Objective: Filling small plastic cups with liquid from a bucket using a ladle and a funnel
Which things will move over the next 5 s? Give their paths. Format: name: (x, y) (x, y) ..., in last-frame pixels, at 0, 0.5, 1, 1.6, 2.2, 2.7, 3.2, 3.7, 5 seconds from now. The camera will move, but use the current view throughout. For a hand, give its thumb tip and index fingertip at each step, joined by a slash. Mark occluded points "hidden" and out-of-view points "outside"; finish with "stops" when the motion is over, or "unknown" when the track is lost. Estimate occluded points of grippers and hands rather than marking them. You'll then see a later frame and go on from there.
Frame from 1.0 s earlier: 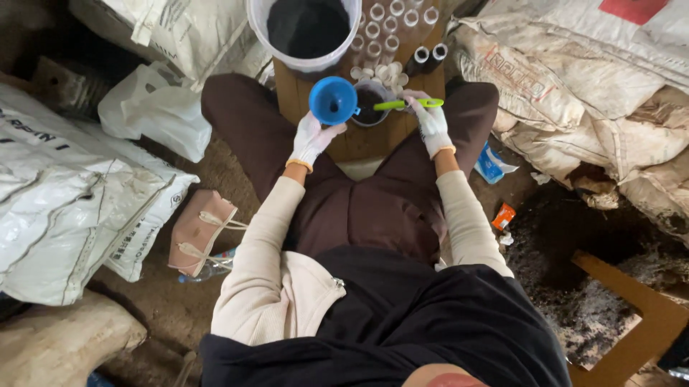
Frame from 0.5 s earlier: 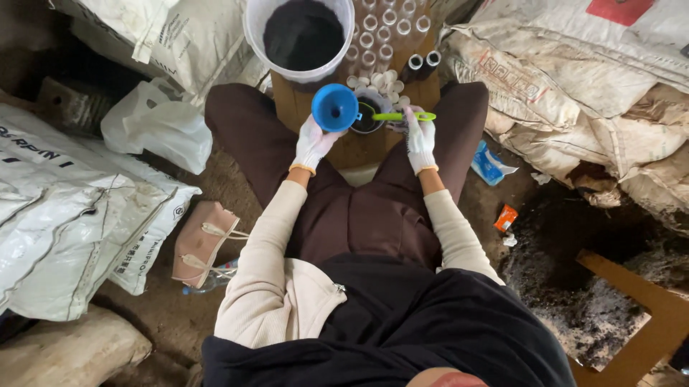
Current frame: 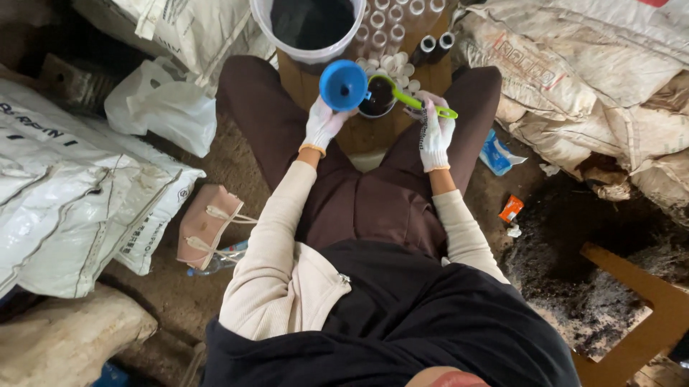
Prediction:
green plastic ladle: (407, 99) (400, 99) (390, 105) (411, 100) (437, 72) (417, 73) (420, 81) (419, 84) (391, 106)
blue funnel on small bottle: (343, 86) (347, 80) (350, 75) (351, 72) (353, 79) (353, 83) (359, 84) (364, 81) (352, 75)
left hand: (362, 105)/(338, 89) (355, 107)/(345, 85) (356, 105)/(346, 84) (358, 104)/(350, 81) (362, 106)/(353, 95) (364, 107)/(352, 93) (367, 105)/(356, 88) (369, 102)/(357, 87) (358, 104)/(349, 82)
right hand: (432, 97)/(422, 95) (402, 120)/(399, 109) (389, 120)/(389, 109) (442, 99)/(434, 92) (485, 67)/(485, 69) (456, 75)/(449, 74) (450, 92)/(448, 86) (453, 102)/(445, 90) (388, 120)/(387, 109)

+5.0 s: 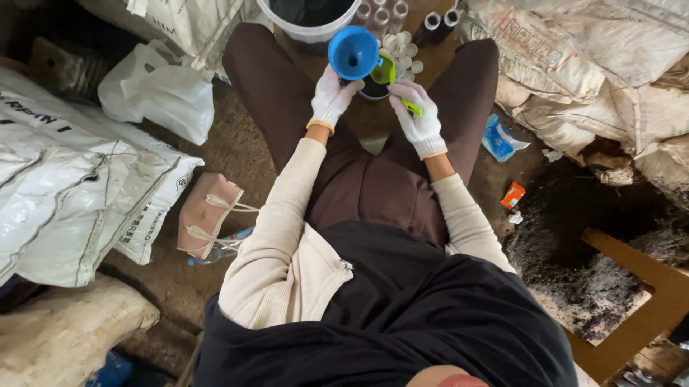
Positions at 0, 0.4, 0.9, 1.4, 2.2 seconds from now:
green plastic ladle: (394, 86) (392, 87) (423, 71) (435, 55) (409, 73)
right hand: (391, 101)/(390, 90) (396, 96)/(393, 87) (454, 69)/(449, 62) (465, 82)/(468, 69) (434, 120)/(433, 108)

